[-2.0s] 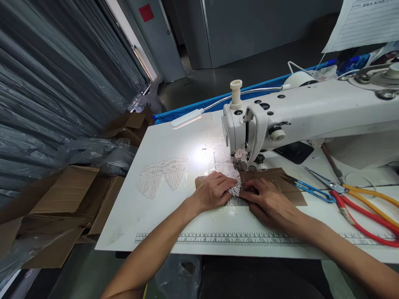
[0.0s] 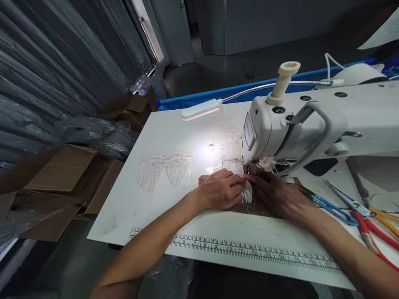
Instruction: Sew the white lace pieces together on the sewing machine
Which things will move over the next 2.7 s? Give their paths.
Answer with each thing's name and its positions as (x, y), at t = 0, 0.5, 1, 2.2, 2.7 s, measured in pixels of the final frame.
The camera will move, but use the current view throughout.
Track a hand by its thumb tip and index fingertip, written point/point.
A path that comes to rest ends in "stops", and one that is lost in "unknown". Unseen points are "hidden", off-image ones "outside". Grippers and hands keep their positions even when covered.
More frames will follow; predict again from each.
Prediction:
white lace piece: (241, 183) (240, 180) (242, 178) (239, 175) (234, 170)
left hand: (243, 193)/(243, 189) (247, 196)/(244, 189) (244, 194)/(241, 197) (246, 202)/(241, 199) (245, 201)/(244, 191)
right hand: (258, 189)/(247, 175) (269, 182)/(256, 172) (267, 184)/(252, 176) (261, 191)/(246, 182) (260, 189)/(245, 178)

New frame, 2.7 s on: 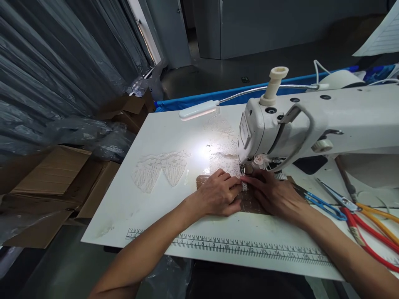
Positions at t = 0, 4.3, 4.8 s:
white lace piece: (231, 169) (217, 174) (222, 186)
left hand: (242, 200)/(241, 190) (220, 170)/(221, 150) (230, 183)/(234, 168)

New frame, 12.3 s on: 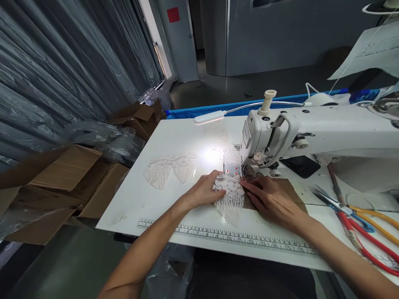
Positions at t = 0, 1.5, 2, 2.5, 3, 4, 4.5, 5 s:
left hand: (229, 193)/(226, 179) (228, 190)/(222, 174) (227, 184)/(218, 171) (226, 177)/(223, 168) (239, 186)/(234, 186) (243, 188)/(242, 169) (243, 183)/(239, 164) (243, 183)/(239, 164)
right hand: (251, 196)/(240, 183) (254, 204)/(239, 195) (253, 205)/(239, 196) (254, 201)/(241, 191) (246, 185)/(240, 177) (244, 182)/(242, 171) (246, 180)/(244, 171) (247, 179)/(244, 172)

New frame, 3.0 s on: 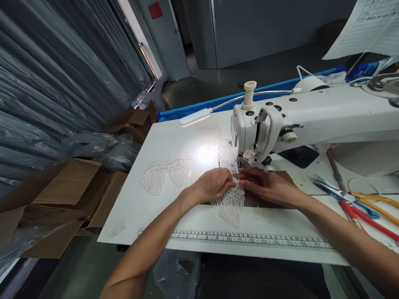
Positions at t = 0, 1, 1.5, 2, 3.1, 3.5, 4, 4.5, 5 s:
white lace piece: (231, 201) (231, 200) (232, 199) (231, 194) (232, 193) (232, 193) (234, 193) (233, 191) (232, 190)
left hand: (235, 185)/(230, 185) (239, 187)/(236, 167) (238, 182)/(233, 162) (237, 181)/(232, 163) (234, 173)/(233, 165) (234, 180)/(232, 182) (232, 193)/(236, 180) (231, 194)/(236, 179) (224, 196)/(236, 179)
right hand: (241, 183)/(236, 175) (239, 180)/(237, 168) (241, 179)/(239, 168) (241, 177)/(239, 169) (245, 186)/(242, 179) (254, 196)/(242, 191) (255, 200)/(239, 195) (253, 196)/(237, 193) (251, 208)/(236, 205)

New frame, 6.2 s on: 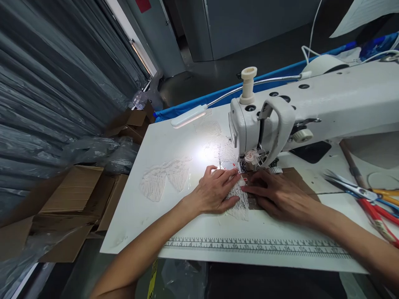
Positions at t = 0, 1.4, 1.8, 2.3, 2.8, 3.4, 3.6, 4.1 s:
left hand: (240, 200)/(241, 179) (241, 188)/(242, 173) stops
right hand: (259, 198)/(241, 190) (260, 196)/(241, 184) (258, 194)/(243, 186) (258, 193)/(245, 185) (260, 195)/(243, 186) (263, 189)/(248, 183) (265, 189)/(248, 179) (266, 170)/(259, 170)

